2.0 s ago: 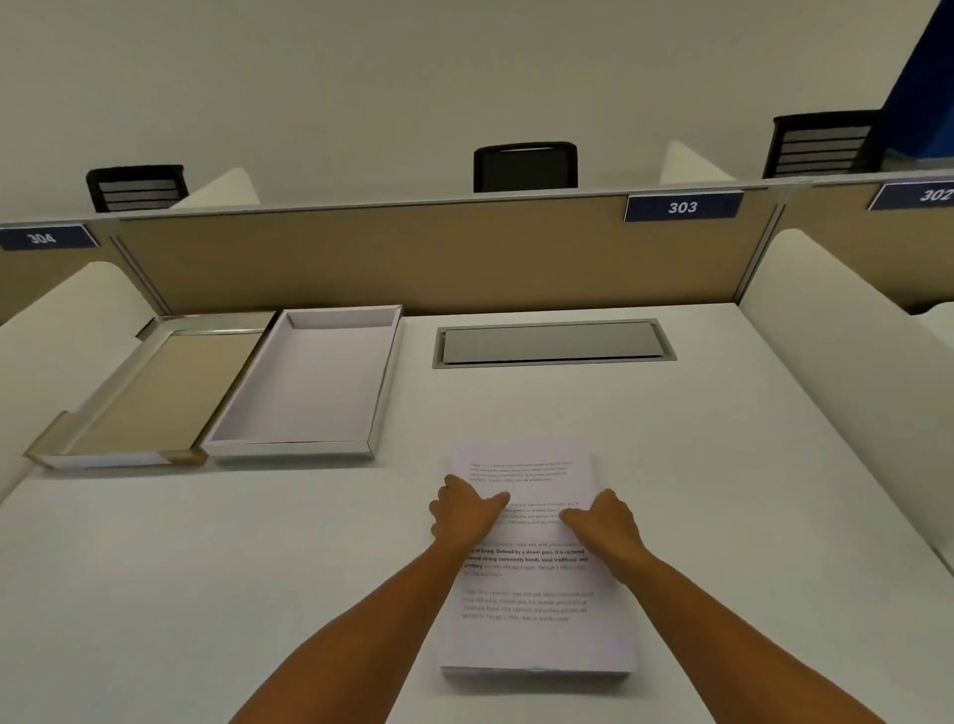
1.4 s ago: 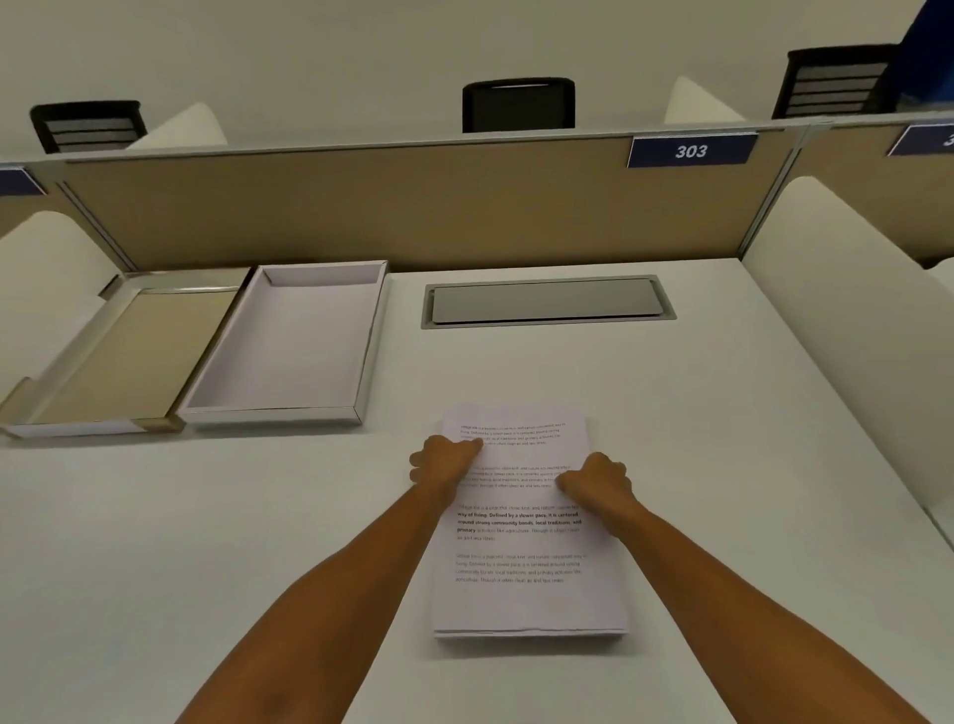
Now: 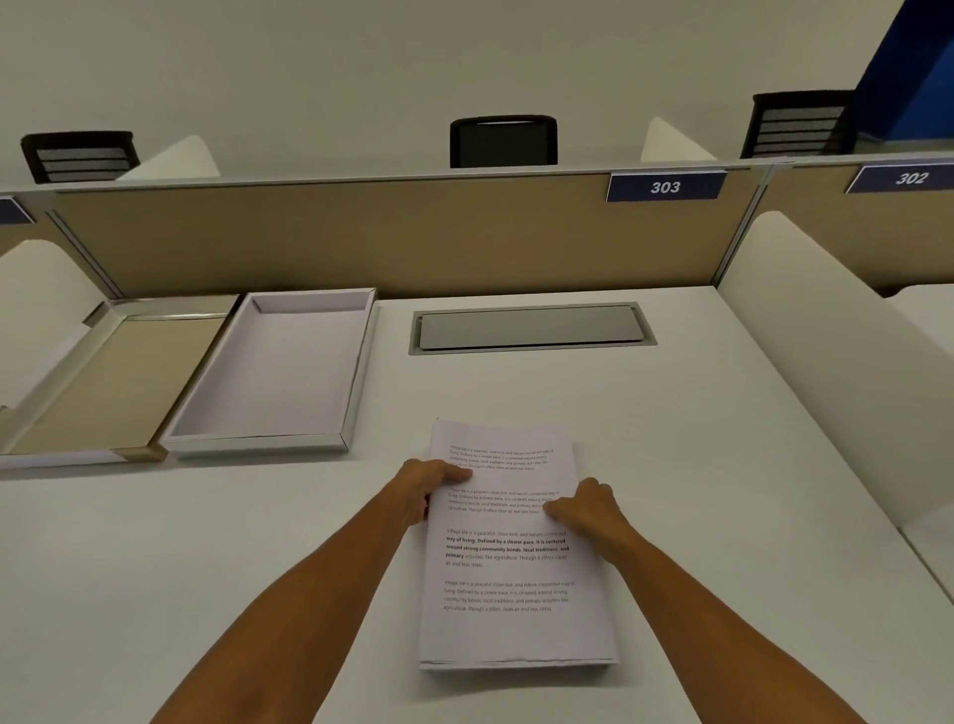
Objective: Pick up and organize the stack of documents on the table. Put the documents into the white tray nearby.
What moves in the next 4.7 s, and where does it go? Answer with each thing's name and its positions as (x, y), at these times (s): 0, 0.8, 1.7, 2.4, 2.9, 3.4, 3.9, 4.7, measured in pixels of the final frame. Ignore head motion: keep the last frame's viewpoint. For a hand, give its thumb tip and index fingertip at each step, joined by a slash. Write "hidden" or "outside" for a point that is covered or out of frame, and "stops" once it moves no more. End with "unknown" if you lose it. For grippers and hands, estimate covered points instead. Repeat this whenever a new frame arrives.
stack of printed documents: (510, 533) (516, 508) (530, 488) (533, 476) (536, 469) (528, 474) (527, 482) (524, 482)
left hand: (475, 484)/(461, 482) (479, 456)/(457, 413) (489, 487)/(472, 440) (491, 472)/(475, 431) (489, 462)/(475, 420) (486, 478)/(473, 443) (486, 483)/(471, 445) (487, 487)/(472, 446)
right hand: (546, 505)/(569, 498) (572, 455)/(573, 432) (567, 481)/(579, 432) (567, 477)/(577, 438) (571, 462)/(581, 433) (562, 477)/(572, 443) (559, 480)/(569, 441) (553, 486)/(567, 450)

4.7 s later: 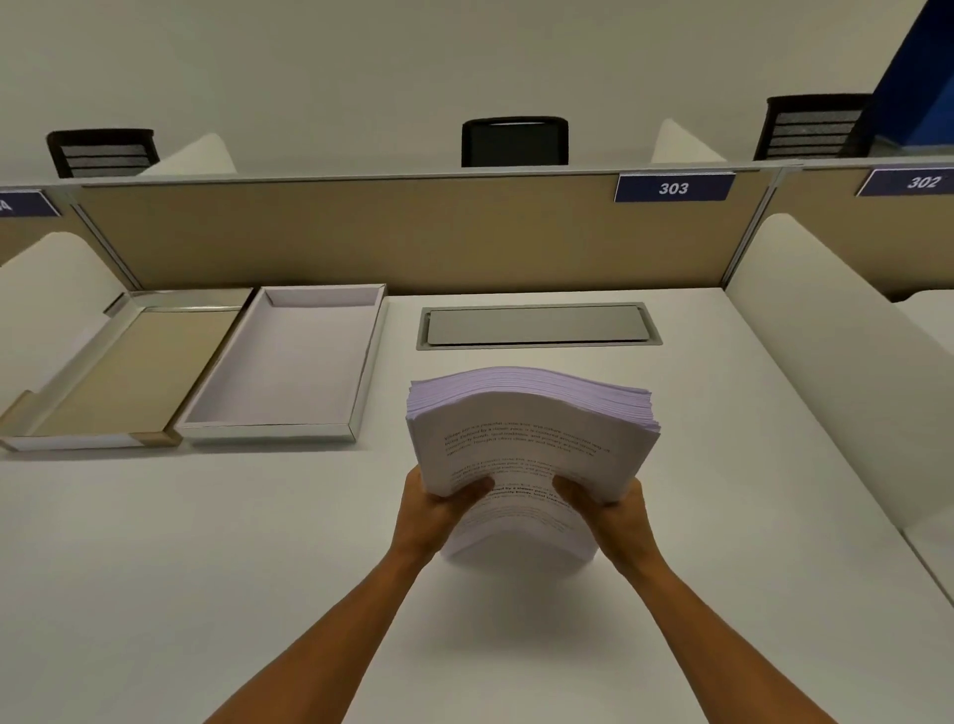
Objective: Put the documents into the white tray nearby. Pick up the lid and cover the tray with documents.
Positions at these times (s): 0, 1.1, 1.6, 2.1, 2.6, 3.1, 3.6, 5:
stack of printed documents: (525, 470) (377, 419) (300, 356) (294, 343) (302, 360) (302, 363) (292, 359) (275, 349)
gold-edged box lid: (134, 367) (134, 367) (134, 367) (134, 367) (134, 367) (134, 367) (134, 367) (115, 305)
left hand: (489, 476)/(475, 435) (315, 393)/(333, 401) (255, 335)/(253, 341) (254, 323)/(248, 330) (262, 344)/(258, 349) (263, 346)/(254, 352) (175, 353)/(167, 347) (125, 373)/(72, 347)
right hand: (554, 476)/(567, 441) (414, 375)/(414, 395) (349, 327)/(340, 338) (331, 318)/(324, 324) (338, 339)/(341, 344) (338, 345)/(339, 351) (308, 350)/(338, 325) (302, 337)/(317, 317)

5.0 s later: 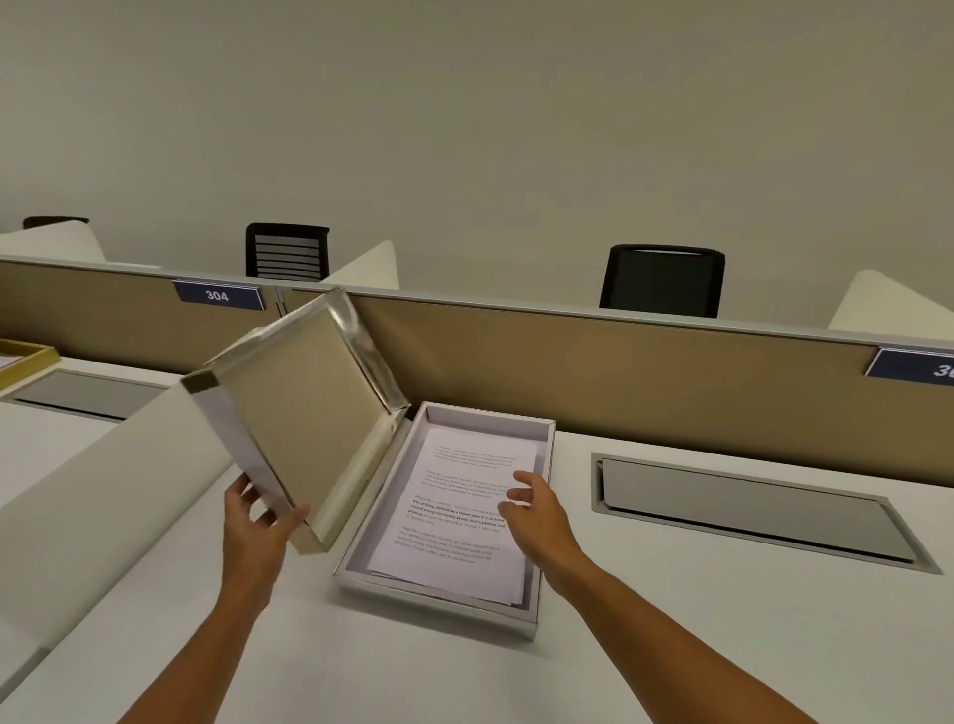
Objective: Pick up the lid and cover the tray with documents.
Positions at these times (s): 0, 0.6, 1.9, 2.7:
gold-edged box lid: (303, 418) (439, 463) (464, 509) (462, 519)
left hand: (307, 510)/(265, 472) (377, 562)/(391, 517) (406, 516)/(397, 491) (399, 529)/(393, 502)
right hand: (499, 500)/(511, 473) (508, 467)/(503, 489) (518, 541)/(533, 513) (535, 570)/(532, 521)

